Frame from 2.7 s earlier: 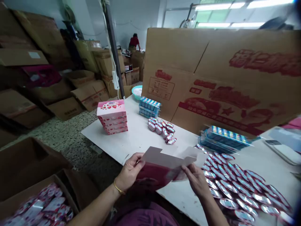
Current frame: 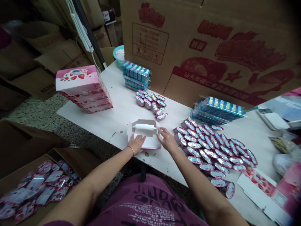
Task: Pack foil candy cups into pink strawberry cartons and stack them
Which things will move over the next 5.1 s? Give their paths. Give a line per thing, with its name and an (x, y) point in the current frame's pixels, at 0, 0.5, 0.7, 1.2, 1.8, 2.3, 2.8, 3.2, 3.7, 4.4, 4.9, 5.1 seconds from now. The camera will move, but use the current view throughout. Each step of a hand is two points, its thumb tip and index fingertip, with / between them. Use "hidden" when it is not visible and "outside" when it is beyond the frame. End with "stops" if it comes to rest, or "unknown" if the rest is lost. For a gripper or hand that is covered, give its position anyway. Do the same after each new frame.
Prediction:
pink strawberry carton: (145, 136) (148, 136) (148, 137) (148, 137) (146, 138) (146, 138) (144, 140) (139, 134) (137, 137) (131, 128) (129, 127) (125, 125)
bunch of foil candy cups: (161, 114) (161, 114) (161, 114) (161, 114) (161, 114) (161, 114) (161, 114) (161, 114) (161, 114) (160, 115) (156, 119) (131, 127)
left hand: (143, 149)/(146, 137) (144, 148)/(146, 137) (145, 150)/(146, 137) (139, 136)/(143, 136) (136, 125)/(140, 125) (143, 133)/(144, 125) (143, 135)/(141, 121) (122, 133)/(123, 127) (120, 133)/(115, 126) (109, 125)/(108, 127) (111, 121)/(110, 124) (110, 120)/(109, 126)
right hand: (159, 134)/(157, 128) (158, 134)/(164, 124) (156, 131)/(160, 124) (156, 130)/(157, 126) (161, 134)/(152, 127) (154, 135)/(152, 125) (148, 141)/(148, 127) (141, 145)/(137, 140) (141, 151)/(139, 145) (161, 122)/(158, 110) (153, 123)/(155, 112) (132, 134)/(130, 121)

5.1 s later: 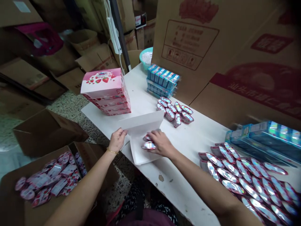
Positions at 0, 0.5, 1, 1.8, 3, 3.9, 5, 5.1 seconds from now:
pink strawberry carton: (142, 139) (145, 137) (147, 138) (145, 142) (146, 133) (148, 135) (146, 135) (145, 136)
bunch of foil candy cups: (149, 143) (140, 138) (140, 138) (140, 138) (141, 133) stops
bunch of foil candy cups: (187, 114) (185, 112) (192, 126) (152, 135) (150, 131) stops
bunch of foil candy cups: (177, 119) (177, 119) (177, 119) (177, 119) (177, 119) (179, 124) (168, 121) (169, 124)
left hand: (127, 131)/(124, 137) (127, 128)/(125, 133) (127, 128)/(125, 133) (131, 137)/(128, 134) (139, 139)/(139, 130) (137, 140)/(139, 131) (134, 147)/(133, 137) (133, 148)/(132, 139)
right hand: (149, 152)/(148, 135) (181, 121)/(183, 108) (185, 128)/(192, 116) (154, 141)/(148, 128) (155, 135)/(151, 124) (178, 126)/(176, 116) (167, 123)/(168, 117) (168, 128)/(169, 121)

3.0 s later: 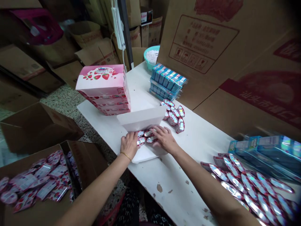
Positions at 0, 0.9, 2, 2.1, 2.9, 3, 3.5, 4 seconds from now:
bunch of foil candy cups: (180, 125) (182, 130) (170, 126) (171, 129) (136, 154) (132, 155) (139, 150) (139, 150)
bunch of foil candy cups: (179, 112) (179, 112) (179, 112) (179, 112) (179, 112) (179, 112) (175, 112) (163, 154)
left hand: (138, 144)/(139, 134) (136, 146)/(139, 136) (133, 153)/(132, 142) (131, 154)/(131, 144) (129, 152)/(130, 144) (129, 152)/(129, 144) (134, 150)/(129, 138) (135, 150)/(131, 137)
right hand: (156, 141)/(153, 129) (181, 132)/(180, 121) (169, 128)/(171, 122) (170, 133)/(171, 125) (136, 162)/(129, 147) (132, 164)/(127, 148) (171, 113)/(180, 105) (166, 160)/(166, 140)

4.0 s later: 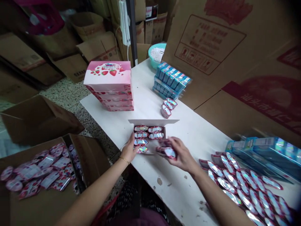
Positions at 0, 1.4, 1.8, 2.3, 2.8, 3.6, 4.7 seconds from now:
pink strawberry carton: (150, 137) (149, 136) (149, 137) (146, 136) (146, 146) (149, 138) (150, 141)
bunch of foil candy cups: (166, 150) (153, 146) (154, 146) (154, 146) hidden hidden hidden
left hand: (138, 145)/(135, 132) (141, 136)/(138, 127) (140, 135)/(139, 128) unknown
right hand: (169, 155)/(169, 137) (159, 137)/(158, 130) (159, 142)/(158, 133) (159, 141)/(165, 123) (155, 134)/(156, 128) (158, 151)/(154, 140) (167, 154)/(166, 155)

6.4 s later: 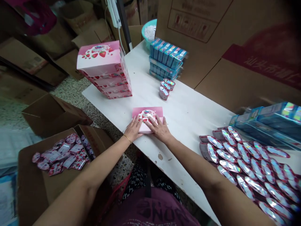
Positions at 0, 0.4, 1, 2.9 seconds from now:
right hand: (152, 132)/(146, 122) (150, 134)/(145, 124) (153, 131)/(148, 124) outside

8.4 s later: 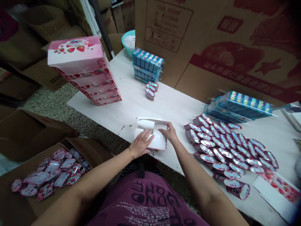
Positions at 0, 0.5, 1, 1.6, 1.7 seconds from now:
left hand: (149, 151)/(152, 136) (146, 131)/(147, 128) (141, 123)/(145, 118) (146, 128)/(149, 120) (145, 129)/(149, 119)
right hand: (160, 129)/(163, 123) (162, 125)/(162, 124) (165, 127)/(158, 120) (157, 130)/(155, 119) (156, 131)/(154, 119)

